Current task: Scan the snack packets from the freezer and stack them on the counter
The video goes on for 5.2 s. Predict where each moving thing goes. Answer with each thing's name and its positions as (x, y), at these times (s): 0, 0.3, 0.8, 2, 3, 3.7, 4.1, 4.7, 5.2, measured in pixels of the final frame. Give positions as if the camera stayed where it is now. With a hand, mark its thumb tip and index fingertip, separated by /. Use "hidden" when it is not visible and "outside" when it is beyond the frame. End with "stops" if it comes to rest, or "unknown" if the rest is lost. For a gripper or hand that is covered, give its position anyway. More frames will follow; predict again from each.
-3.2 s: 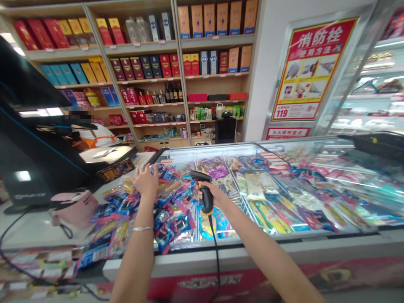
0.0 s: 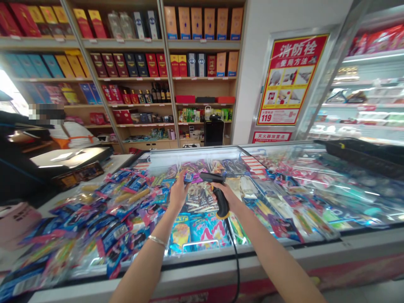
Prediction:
black and yellow barcode scanner: (218, 191) (219, 190) (219, 192) (167, 189) (200, 186) (336, 200) (335, 208) (330, 207) (282, 192)
blue and pink snack packet: (187, 178) (187, 177) (186, 177) (108, 179) hidden hidden hidden hidden hidden
left hand: (189, 183)/(184, 170) (188, 182)/(184, 169) (188, 182)/(184, 169) (110, 178)/(102, 174) (121, 169)/(119, 165) (264, 171)/(261, 164) (277, 184)/(284, 173) (269, 186)/(272, 179) (216, 169)/(222, 172)
right hand: (212, 183)/(210, 185) (212, 183)/(211, 185) (211, 184)/(210, 186) (160, 182)/(158, 188) (192, 175)/(190, 180) (325, 186)/(319, 188) (329, 195)/(322, 199) (322, 193)/(315, 196) (272, 180)/(270, 185)

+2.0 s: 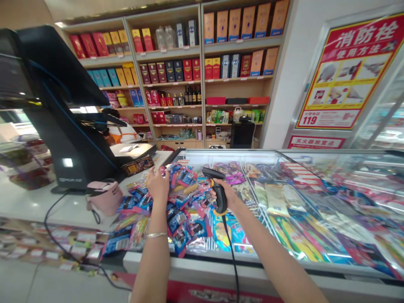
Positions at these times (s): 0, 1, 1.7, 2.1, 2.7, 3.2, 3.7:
black and yellow barcode scanner: (218, 187) (257, 188) outside outside outside (367, 210) (269, 195)
blue and pink snack packet: hidden hidden hidden hidden hidden (271, 180) (233, 178)
left hand: (168, 170)/(161, 165) (182, 163)/(177, 160) (328, 181)/(322, 173) (341, 199)/(352, 187) (330, 199)/(333, 192) (267, 172)/(272, 177) (236, 177)/(231, 171)
right hand: (213, 179)/(209, 185) (249, 176)/(246, 180) outside outside outside (349, 194)/(346, 198) (262, 185)/(258, 187)

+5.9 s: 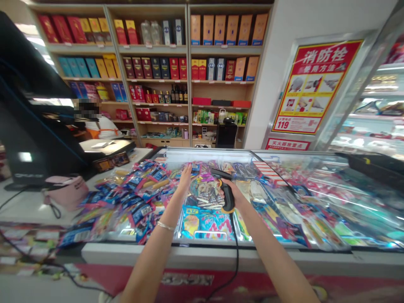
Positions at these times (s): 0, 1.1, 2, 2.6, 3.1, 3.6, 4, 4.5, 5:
black and yellow barcode scanner: (226, 188) (172, 196) (259, 205) (327, 211) (318, 212) (309, 206) (255, 202) (226, 203) (226, 205)
blue and pink snack packet: (194, 170) (136, 169) hidden hidden hidden hidden hidden hidden hidden
blue and pink snack packet: hidden hidden hidden hidden hidden hidden (214, 178) (204, 178) (202, 178)
left hand: (190, 163)/(195, 161) (142, 174)/(143, 167) (212, 167)/(212, 162) (271, 181)/(272, 172) (273, 187)/(273, 180) unknown
right hand: (220, 178)/(218, 182) (166, 187)/(162, 189) unknown

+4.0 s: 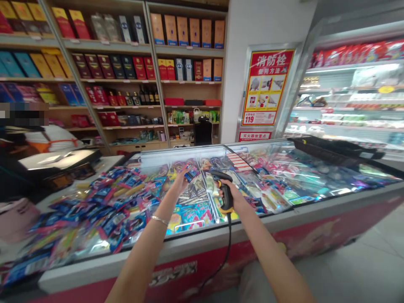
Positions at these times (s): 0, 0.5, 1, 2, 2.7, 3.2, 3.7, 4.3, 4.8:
black and yellow barcode scanner: (225, 189) (201, 195) (202, 197) (207, 186) (199, 185) (198, 184) (177, 189) (155, 195) (156, 196)
blue and pink snack packet: (190, 175) (180, 177) (178, 177) (176, 180) (173, 182) (169, 180) (113, 178) hidden hidden
left hand: (190, 168)/(190, 167) (184, 175)/(184, 174) (183, 176)/(183, 176) (180, 175)/(177, 174) (178, 174)/(178, 178) (172, 172)/(172, 175) (114, 178)/(109, 174) (119, 188)/(116, 179) (115, 189)/(111, 180)
right hand: (221, 180)/(219, 182) (199, 186)/(195, 187) (199, 187)/(197, 190) (200, 180)/(199, 182) (192, 189)/(196, 190) (189, 183)/(191, 187) unknown

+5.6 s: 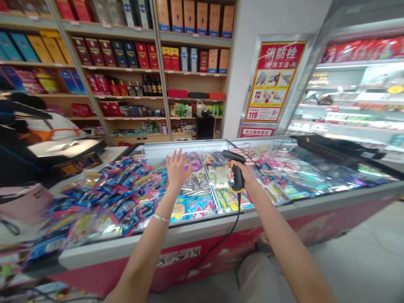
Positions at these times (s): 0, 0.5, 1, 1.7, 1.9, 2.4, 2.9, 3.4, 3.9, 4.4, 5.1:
black and yellow barcode scanner: (237, 169) (287, 188) (287, 190) (250, 180) (225, 183) (211, 188) (212, 189) (213, 190) (205, 182) (168, 179) (165, 186)
blue and pink snack packet: hidden hidden (254, 190) (206, 170) (189, 172) (189, 176) (189, 176) (191, 177) (171, 167) (118, 169) hidden
left hand: (190, 163)/(188, 154) (253, 189)/(255, 180) (257, 205)/(263, 195) (204, 167)/(205, 169) (194, 173)/(193, 172) (193, 179)/(193, 171) (192, 180)/(194, 172) (192, 181)/(195, 172) (174, 171)/(175, 161) (127, 175)/(124, 165) (126, 178)/(123, 169)
right hand: (232, 162)/(231, 162) (281, 178)/(278, 181) (284, 181)/(280, 184) (245, 173)/(244, 175) (220, 176)/(220, 178) (205, 183)/(206, 187) (206, 184)/(207, 189) (205, 186)/(208, 192) (197, 176)/(198, 180) (162, 173)/(161, 178) (161, 180)/(157, 184)

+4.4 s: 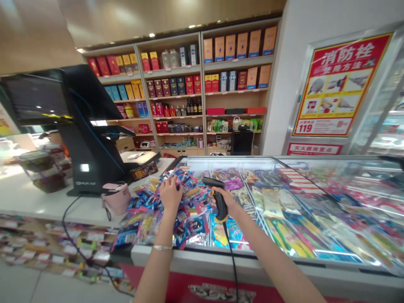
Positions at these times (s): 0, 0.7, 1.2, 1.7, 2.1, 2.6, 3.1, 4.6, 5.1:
black and yellow barcode scanner: (218, 196) (214, 203) (216, 202) (284, 202) (401, 235) outside outside (258, 206) (259, 205)
clear yellowish snack packet: (374, 247) (374, 247) (374, 247) (374, 247) (374, 247) (374, 247) (369, 252) (224, 185) (227, 186)
left hand: (181, 185)/(179, 176) (180, 188)/(177, 180) (183, 183)/(178, 178) (228, 178)/(223, 172) (300, 192)/(292, 186) (340, 238)/(372, 240) (353, 252)/(361, 243) (227, 187)/(225, 185) (233, 191)/(231, 189)
right hand: (213, 188)/(212, 193) (210, 195)/(206, 199) (210, 196)/(208, 197) (276, 195)/(271, 192) (380, 217)/(372, 214) outside outside/(402, 231) (253, 199)/(251, 205) (252, 201)/(254, 209)

